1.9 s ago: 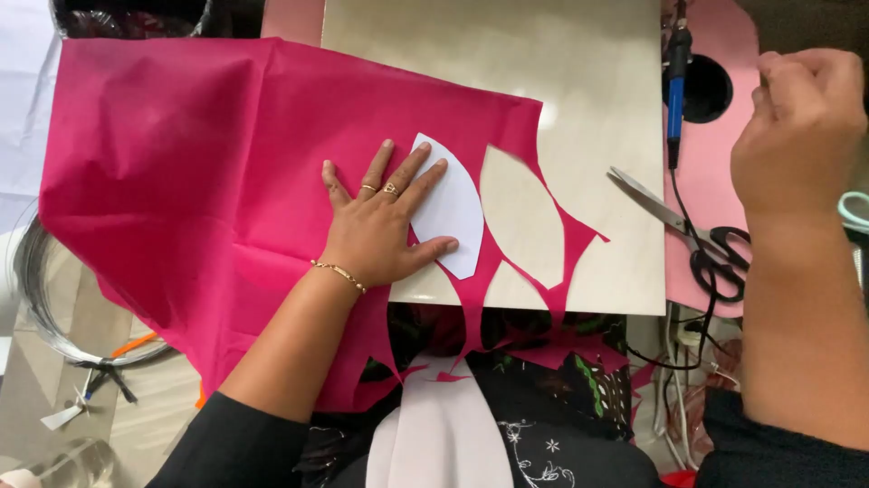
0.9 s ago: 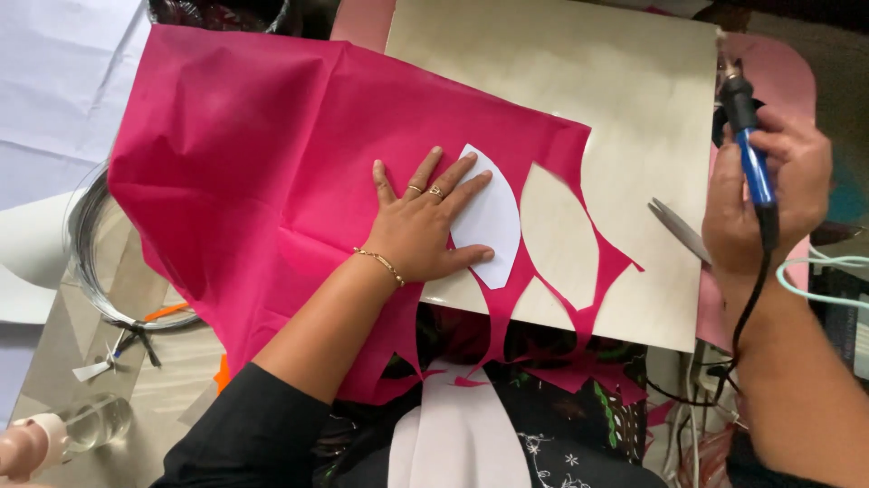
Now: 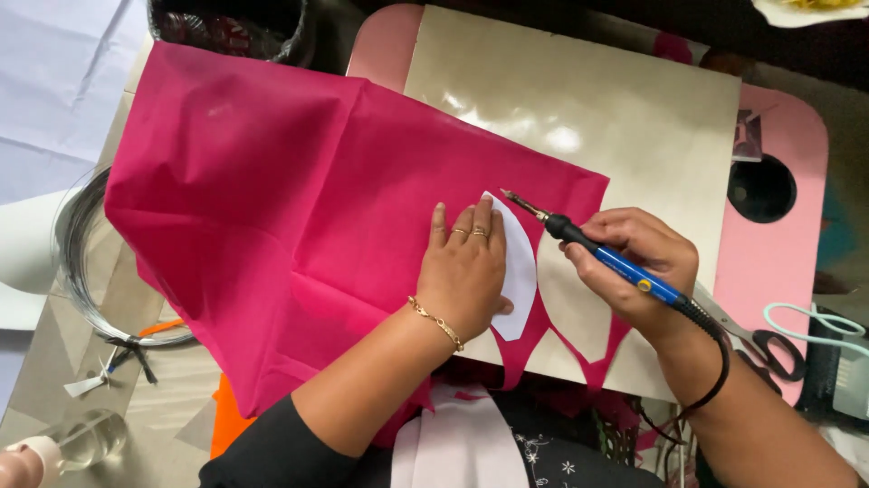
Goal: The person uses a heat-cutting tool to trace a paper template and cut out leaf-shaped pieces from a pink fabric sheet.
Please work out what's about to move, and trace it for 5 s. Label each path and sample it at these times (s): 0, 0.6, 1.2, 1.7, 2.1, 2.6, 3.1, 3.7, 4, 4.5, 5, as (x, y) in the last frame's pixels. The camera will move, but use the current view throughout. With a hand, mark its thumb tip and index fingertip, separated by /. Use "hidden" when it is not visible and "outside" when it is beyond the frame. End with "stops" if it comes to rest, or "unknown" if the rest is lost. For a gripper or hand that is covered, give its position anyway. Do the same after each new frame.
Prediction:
blue soldering iron: (607, 256) (588, 238) (584, 235) (586, 237) (583, 232) (592, 241) (605, 253) (615, 274) (617, 283) (617, 301) (616, 319)
right hand: (568, 246)/(582, 231) (554, 234)/(563, 222) (552, 232)/(561, 220) (555, 233)/(564, 224) (552, 229)/(562, 220) (563, 247)/(576, 232) (574, 257)/(588, 245) (587, 276)/(597, 264) (588, 281)/(600, 271) (586, 297)/(601, 288) (584, 304)/(597, 302)

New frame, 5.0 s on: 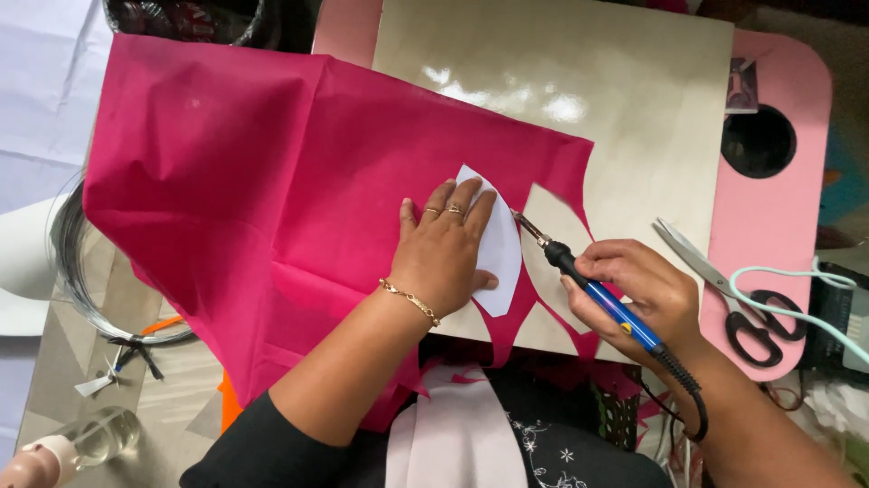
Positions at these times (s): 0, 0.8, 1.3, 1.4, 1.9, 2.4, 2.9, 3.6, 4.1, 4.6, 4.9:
blue soldering iron: (592, 289) (590, 300) (586, 308) (586, 310) (586, 321) (584, 333) (583, 342) (582, 354) (584, 366) (581, 381) (597, 377)
left hand: (489, 285)/(488, 194) (488, 286)/(500, 212) (491, 284)/(503, 214) (492, 285)/(504, 213) (491, 283)/(508, 223) (490, 285)/(507, 224) (495, 296)/(508, 225) (496, 297)/(509, 226) (495, 297)/(508, 226) (498, 297)/(510, 243) (500, 295)/(509, 244)
right hand: (564, 276)/(577, 272) (561, 286)/(575, 283) (560, 294)/(575, 291) (561, 299)/(578, 293) (558, 305)/(576, 302) (557, 318)/(574, 313) (558, 326)/(575, 322) (559, 337)/(571, 335) (560, 348)/(575, 350) (560, 358)/(575, 369) (577, 356)/(594, 366)

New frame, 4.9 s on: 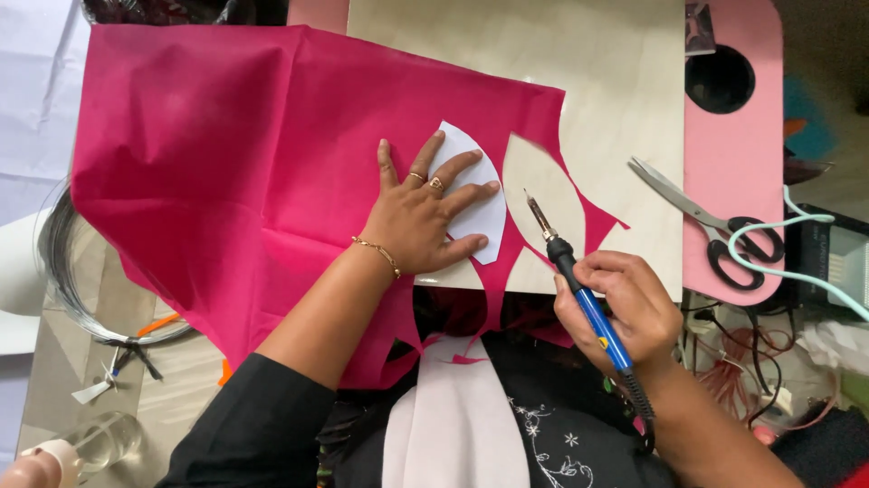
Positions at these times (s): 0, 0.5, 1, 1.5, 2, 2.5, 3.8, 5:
blue soldering iron: (580, 290) (558, 288) (552, 289) (545, 287) (542, 295) (539, 304) (526, 332) (517, 358)
right hand: (559, 273)/(576, 280) (537, 273)/(553, 278) (531, 273)/(547, 278) (527, 270)/(541, 275) (523, 279)/(538, 286) (519, 288)/(534, 293) (506, 318)/(526, 321) (500, 342)/(518, 347)

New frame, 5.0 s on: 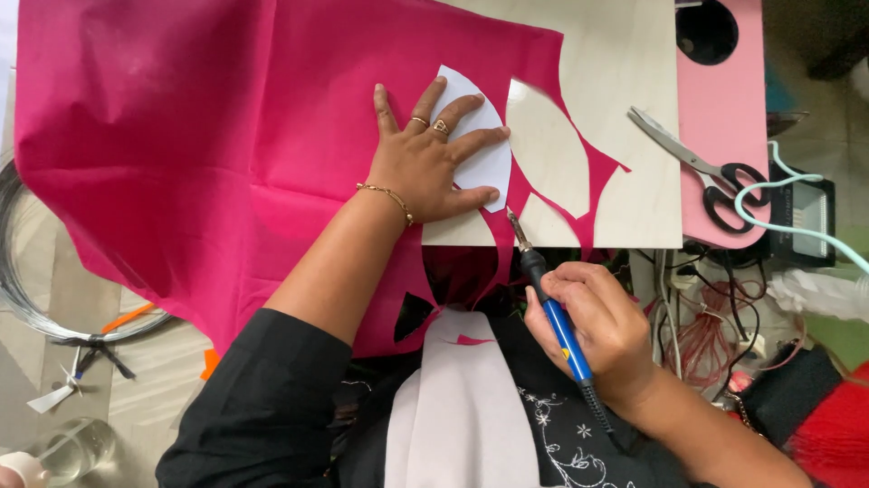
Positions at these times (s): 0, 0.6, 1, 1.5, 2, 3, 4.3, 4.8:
blue soldering iron: (550, 301) (549, 310) (644, 241) (619, 182) (603, 174) (605, 168) (627, 159) (674, 170)
right hand: (530, 287)/(551, 290) (531, 296)/(551, 297) (615, 248)/(620, 240) (602, 197)/(598, 186) (591, 190)/(587, 178) (588, 186)/(596, 176) (607, 178)/(606, 167) (650, 182)/(652, 170)

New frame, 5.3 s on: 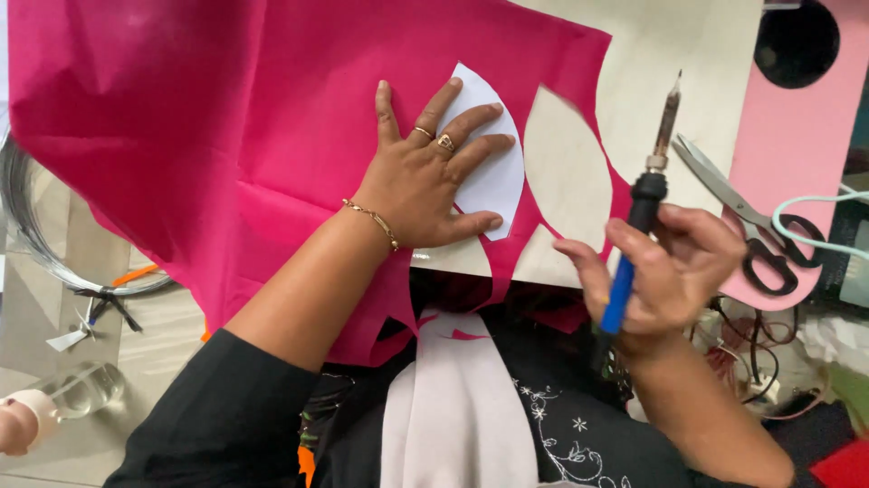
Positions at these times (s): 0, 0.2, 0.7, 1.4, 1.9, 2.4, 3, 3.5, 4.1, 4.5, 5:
blue soldering iron: (635, 233) (583, 214) (629, 231) (645, 107) (766, 121) (504, 307) (441, 259) (435, 252) (429, 253) (433, 262) (439, 270)
left hand: (503, 225)/(506, 141) (503, 224)/(504, 138) (503, 223)/(503, 138) (510, 195)/(502, 143) (462, 149)/(474, 160) (473, 150)/(474, 143) (479, 150)/(470, 134) (485, 152)/(477, 146) (486, 154)/(483, 147) (489, 155)/(482, 147) (483, 153)/(473, 148)
right hand: (559, 246)/(614, 227) (510, 221)/(570, 193) (546, 243)/(615, 209) (601, 92)/(626, 83) (722, 117)/(757, 100) (477, 278)/(498, 275) (422, 228)/(440, 233) (417, 221)/(434, 226) (411, 224)/(429, 232) (414, 229)/(432, 239) (419, 241)/(439, 249)

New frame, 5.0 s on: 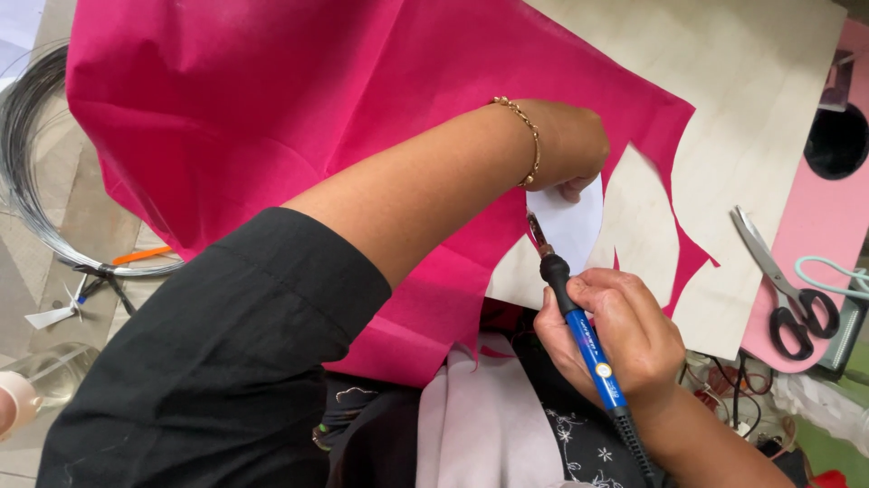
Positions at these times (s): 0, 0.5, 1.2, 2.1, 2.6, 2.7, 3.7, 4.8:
blue soldering iron: (574, 316) (583, 323) (598, 335) (635, 336) (652, 335) (653, 336) (676, 347) (693, 352)
left hand: (562, 192)/(554, 186) (561, 192)/(553, 183) (559, 196)/(555, 182) (526, 187)/(560, 201) (544, 225)/(562, 199) (543, 227)/(563, 199) (534, 216)/(556, 205) (550, 242)/(581, 201)
right hand: (552, 283)/(577, 295) (558, 293)/(588, 304) (571, 305)/(598, 317) (600, 309)/(628, 317) (612, 308)/(639, 315) (613, 310)/(641, 315) (636, 332)/(661, 326) (649, 338)/(676, 336)

